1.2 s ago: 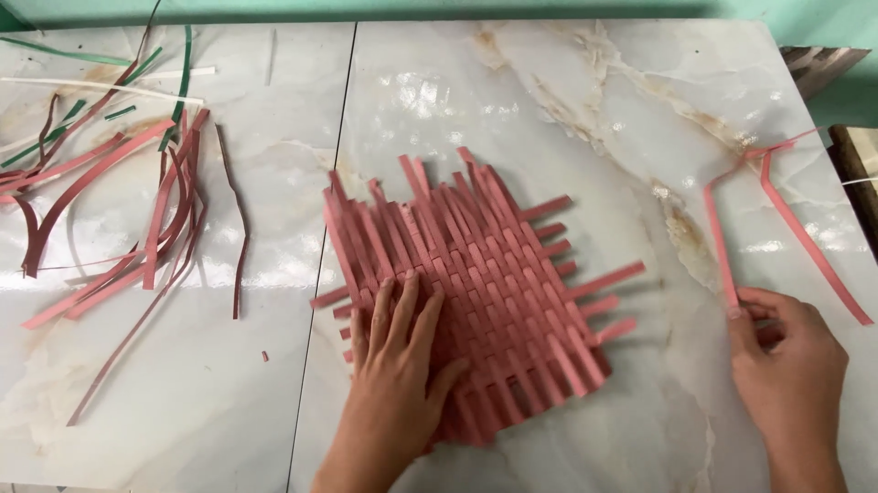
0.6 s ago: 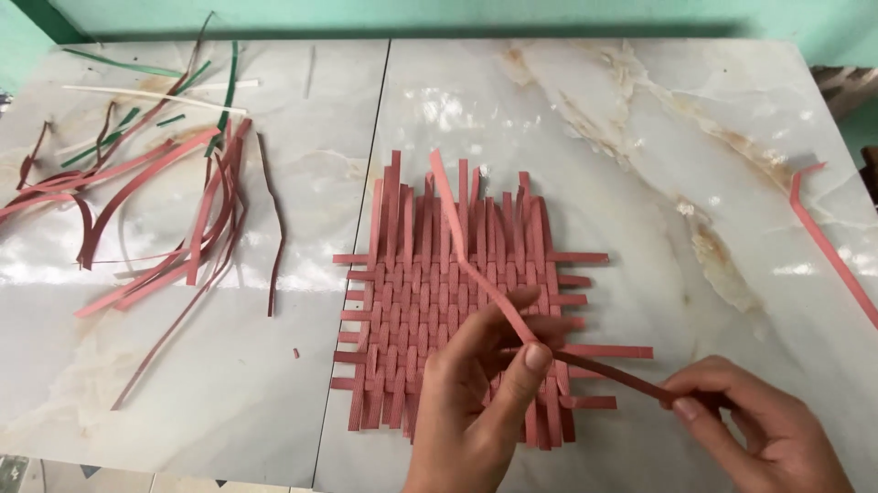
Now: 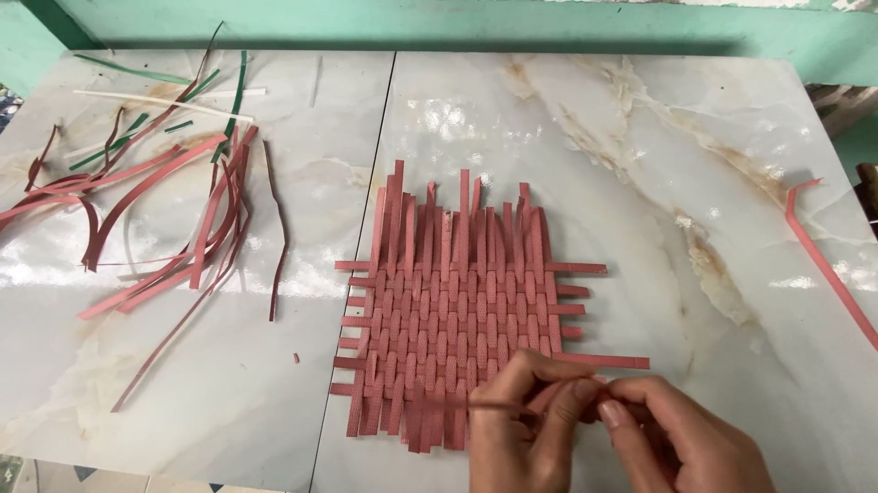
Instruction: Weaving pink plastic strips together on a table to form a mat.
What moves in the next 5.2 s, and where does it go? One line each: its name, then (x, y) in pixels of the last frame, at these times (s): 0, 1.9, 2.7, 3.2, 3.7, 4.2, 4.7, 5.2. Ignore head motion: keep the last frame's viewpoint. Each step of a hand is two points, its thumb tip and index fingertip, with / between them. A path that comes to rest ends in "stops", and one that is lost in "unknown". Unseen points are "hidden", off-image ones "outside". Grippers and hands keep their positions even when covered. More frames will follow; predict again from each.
long pink plastic strip: (528, 408) (705, 302) (717, 264) (755, 281) (710, 276) (759, 330) (752, 309) (717, 254)
left hand: (592, 378)/(593, 382) (562, 397)/(571, 387) (597, 402)/(584, 435) (541, 376)/(548, 362) (560, 418)/(557, 360) (553, 392)/(556, 361) (555, 392)/(559, 363) (549, 400)/(554, 371)
right hand: (611, 412)/(598, 410) (700, 356)/(689, 325) (654, 330)/(640, 330) (666, 345)/(672, 325) (616, 367)/(617, 362) (667, 362)/(673, 358) (648, 351)/(653, 346) (621, 331)/(617, 330)

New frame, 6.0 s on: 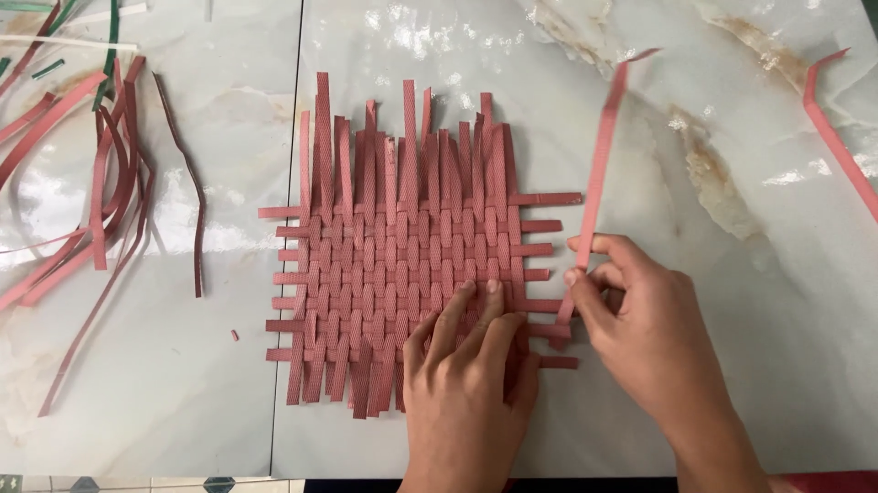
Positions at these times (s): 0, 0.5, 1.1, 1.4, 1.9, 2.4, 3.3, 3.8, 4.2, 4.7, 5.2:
long pink plastic strip: (594, 192) (620, 192) (625, 186) (694, 147) (597, 178) (576, 200) (768, 182) (757, 378) (759, 355) (740, 330) (736, 339)
right hand: (570, 276)/(573, 262) (558, 315)/(568, 316) (577, 293)/(584, 299) (612, 227)/(615, 227) (561, 259)/(572, 276) (548, 292)/(573, 315) (694, 225)/(704, 215) (680, 348)/(702, 358) (689, 333)/(707, 343) (638, 324)/(652, 332) (641, 325)/(650, 337)

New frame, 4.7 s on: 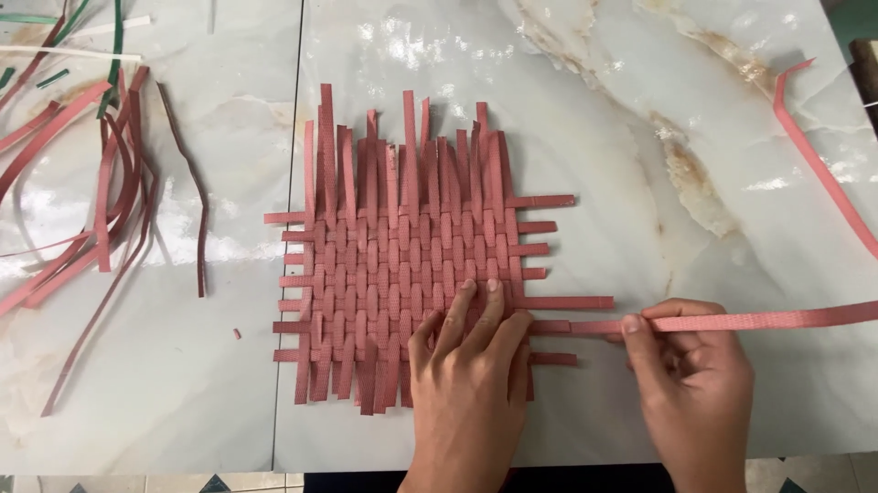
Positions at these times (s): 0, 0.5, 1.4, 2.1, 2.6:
long pink plastic strip: (727, 322) (724, 331) (652, 59) (584, 80) (549, 114)
left hand: (513, 341)/(524, 333) (518, 344)/(529, 330) (513, 355)/(526, 314) stops
right hand: (632, 319)/(646, 326) (635, 319)/(644, 331) (603, 127)/(590, 121) (551, 154)/(558, 151) (545, 165)/(552, 147)

